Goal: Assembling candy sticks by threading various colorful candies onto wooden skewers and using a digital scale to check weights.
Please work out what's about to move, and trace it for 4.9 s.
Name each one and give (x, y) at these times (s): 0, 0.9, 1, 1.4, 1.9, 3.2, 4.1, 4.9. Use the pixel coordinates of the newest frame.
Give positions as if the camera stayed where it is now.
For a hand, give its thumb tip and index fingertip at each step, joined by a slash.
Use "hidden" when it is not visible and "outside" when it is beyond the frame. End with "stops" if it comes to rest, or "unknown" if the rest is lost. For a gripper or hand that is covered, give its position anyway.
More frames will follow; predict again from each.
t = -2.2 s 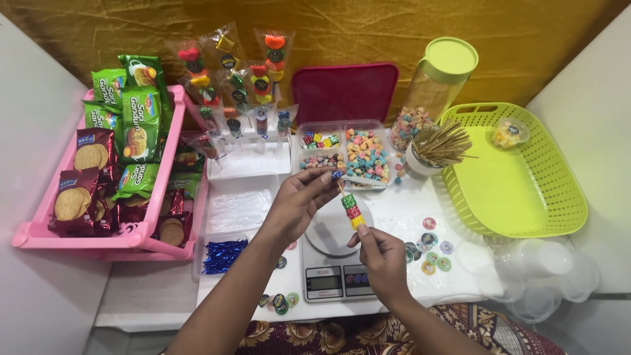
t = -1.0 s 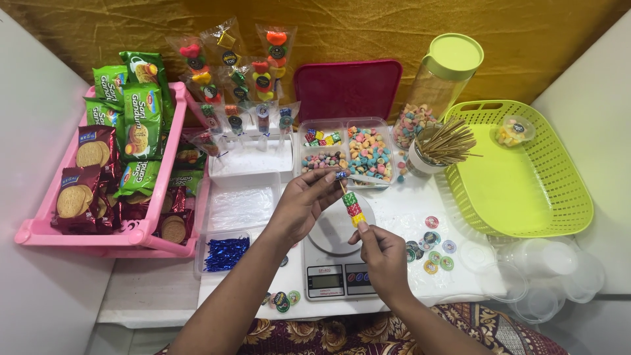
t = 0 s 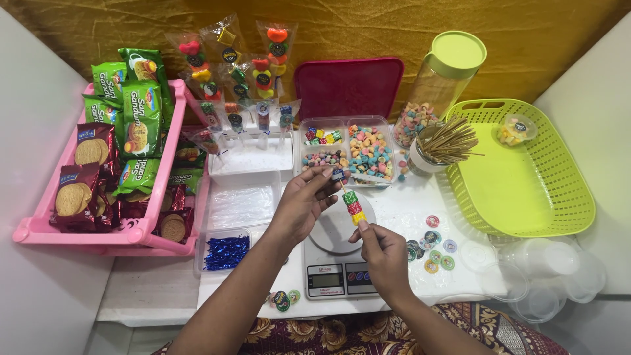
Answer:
wooden skewer with colorful cube candies: (357, 214) (358, 213) (358, 213) (358, 213) (360, 212) (363, 212) (372, 206) (365, 208)
blue cube candy: (338, 175) (343, 175) (344, 177) (346, 180) (350, 183) (352, 186) (362, 180) (354, 182)
left hand: (327, 173)/(333, 171) (332, 178)/(339, 173) (332, 178)/(340, 173) (341, 186)/(347, 173) (346, 189)/(350, 174) (337, 177)/(349, 177) (307, 169)/(309, 151) (240, 215)/(246, 207)
right hand: (363, 226)/(351, 245) (365, 225)/(352, 245) (364, 226)/(352, 246) (367, 225)/(354, 245) (367, 225)/(354, 246) (366, 226)/(355, 240) (376, 221)/(363, 240) (371, 217)/(357, 243)

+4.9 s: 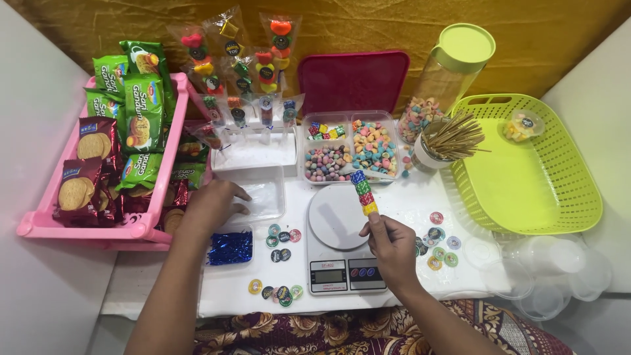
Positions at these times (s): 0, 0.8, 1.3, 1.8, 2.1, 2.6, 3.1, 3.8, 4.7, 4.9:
wooden skewer with colorful cube candies: (369, 204) (365, 205) (360, 208) (338, 224) (341, 222) (348, 217) (331, 205) (330, 194) stops
blue cube candy: (358, 177) (353, 179) (349, 183) (322, 201) (325, 198) (335, 192) (315, 182) (317, 164) stops
small clear plastic bag: (251, 199) (251, 197) (260, 164) (290, 169) (301, 169) (325, 180) (313, 176) (322, 177) (324, 181) (325, 182)
left hand: (242, 210)/(248, 202) (236, 201)/(240, 193) (274, 172)/(263, 164) (289, 177)/(281, 172) (303, 184)/(294, 176) (336, 210)/(333, 188) (325, 200)/(317, 181) (334, 212)/(327, 190) (332, 214)/(331, 201) (333, 215)/(330, 204)
right hand: (375, 214)/(360, 239) (371, 215)/(356, 241) (365, 223)/(354, 243) (342, 238)/(339, 255) (344, 236)/(339, 253) (351, 232)/(345, 248) (349, 236)/(337, 247) (347, 237)/(341, 254) (339, 244)/(335, 250) (339, 245)/(334, 252)

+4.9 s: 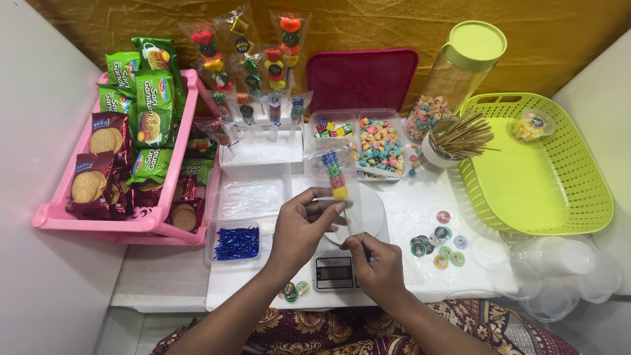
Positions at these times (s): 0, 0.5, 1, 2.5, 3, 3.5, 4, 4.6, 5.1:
wooden skewer with colorful cube candies: (339, 190) (339, 190) (347, 196) (343, 218) (346, 236) (357, 212) (346, 205) (354, 223) (361, 222)
blue cube candy: (329, 159) (329, 158) (340, 166) (330, 183) (335, 203) (338, 187) (334, 174) (343, 194) (352, 193)
small clear plastic bag: (334, 177) (335, 178) (344, 185) (337, 204) (342, 221) (349, 202) (342, 194) (350, 212) (358, 210)
left hand: (342, 210)/(340, 200) (341, 214)/(339, 193) (347, 219)/(344, 198) (335, 238)/(347, 217) (343, 246)/(347, 233) (356, 229)/(355, 214) (346, 223)/(350, 203) (348, 235)/(351, 220) (359, 238)/(362, 221)
right hand: (347, 241)/(343, 249) (346, 239)/(341, 243) (352, 229)/(347, 227) (352, 260)/(347, 264) (359, 258)/(341, 235) (365, 233)/(376, 226) (369, 236)/(378, 210) (353, 248)/(358, 223) (359, 247)/(363, 213)

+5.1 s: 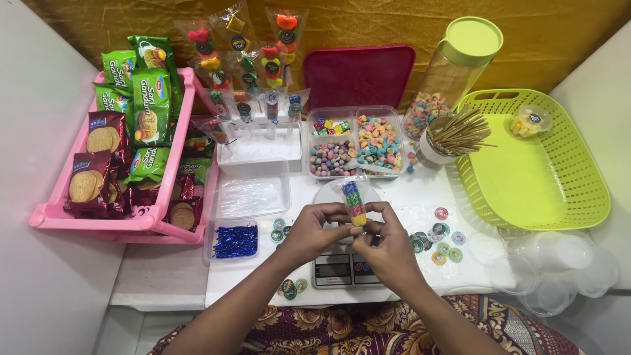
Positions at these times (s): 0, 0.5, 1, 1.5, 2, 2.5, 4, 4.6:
wooden skewer with colorful cube candies: (359, 218) (358, 216) (359, 217) (357, 215) (352, 209) (346, 199) (353, 204) (362, 197)
blue cube candy: (350, 189) (355, 188) (357, 187) (352, 185) (340, 180) (331, 177) (346, 177) (359, 169)
small clear plastic bag: (356, 206) (357, 204) (358, 205) (355, 203) (347, 198) (341, 190) (350, 192) (361, 184)
left hand: (357, 234)/(360, 218) (355, 233)/(359, 216) (356, 234)/(360, 217) (354, 232)/(360, 215) (351, 225)/(355, 209) (351, 212)/(346, 192) (354, 218)/(349, 197) (243, 223)/(249, 224)
right hand: (357, 243)/(361, 210) (352, 241)/(356, 203) (348, 242)/(351, 205) (354, 245)/(343, 212) (364, 232)/(356, 211) (355, 223)/(366, 200) (351, 233)/(353, 192) (359, 225)/(363, 184)

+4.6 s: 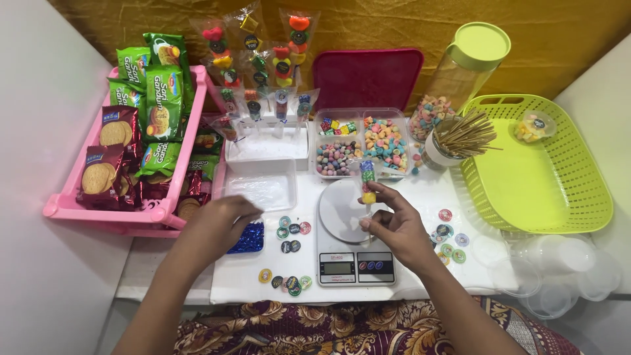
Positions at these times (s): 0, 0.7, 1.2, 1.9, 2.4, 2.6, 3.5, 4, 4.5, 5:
wooden skewer with colorful cube candies: (369, 196) (367, 196) (365, 197) (364, 198) (363, 198) (363, 199) (361, 200) stops
blue cube candy: (367, 168) (364, 168) (363, 169) (362, 170) (361, 171) (361, 171) (358, 172) (357, 172) stops
small clear plastic bag: (368, 183) (365, 184) (364, 185) (363, 185) (362, 186) (362, 187) (359, 187) (359, 188) stops
blue metallic twist tie: hidden hidden hidden hidden hidden hidden hidden hidden (244, 227) (342, 231)
left hand: (251, 217)/(256, 219) (238, 241)/(240, 234) (241, 241)/(241, 236) (244, 226)/(243, 226) (240, 232)/(243, 224) (241, 231)/(243, 227) (235, 231)/(240, 223) (236, 232)/(240, 222) (236, 227)/(240, 225) (329, 233)/(336, 229)
right hand: (364, 223)/(370, 183) (362, 224)/(367, 184) (361, 225)/(366, 186) (361, 226)/(365, 186) (360, 227)/(364, 187) (360, 227)/(364, 187) (358, 228)/(362, 188) (358, 228)/(360, 189) stops

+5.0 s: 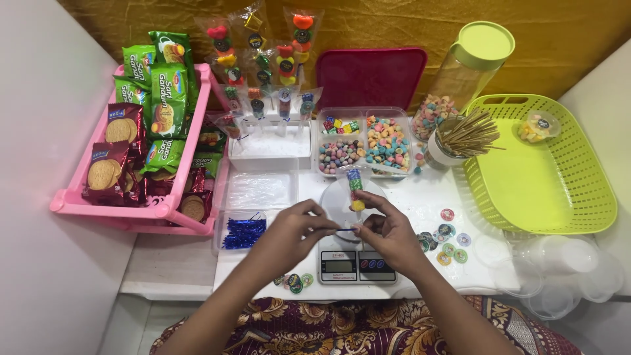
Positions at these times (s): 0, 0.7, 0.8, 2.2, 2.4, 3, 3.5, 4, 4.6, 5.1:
wooden skewer with colorful cube candies: (357, 202) (355, 205) (355, 204) (352, 207) (354, 207) (355, 215) (353, 212) (356, 220) (353, 217) (345, 205)
blue cube candy: (353, 175) (352, 177) (352, 177) (349, 180) (353, 178) (354, 193) (360, 188) (371, 198) (368, 194) (356, 178)
small clear plastic bag: (355, 190) (353, 192) (353, 192) (351, 194) (354, 194) (354, 203) (356, 200) (364, 209) (360, 205) (350, 192)
blue metallic twist tie: (341, 230) (360, 216) (359, 216) (343, 212) (347, 213) (352, 227) (350, 223) (355, 234) (350, 229) (343, 215)
left hand: (328, 232)/(335, 228) (352, 222)/(336, 203) (352, 221)/(335, 204) (352, 220)/(332, 201) (353, 220)/(334, 203) (354, 230)/(347, 218) (347, 224)/(341, 220) (348, 232)/(344, 226) (344, 223)/(342, 225) (341, 221)/(321, 209)
right hand: (355, 230)/(357, 191) (350, 233)/(352, 194) (349, 234)/(352, 194) (348, 233)/(352, 213) (350, 232)/(351, 211) (346, 235)/(349, 217) (350, 235)/(352, 218) (359, 227)/(358, 224) (361, 221)/(352, 221) (359, 222)/(351, 220)

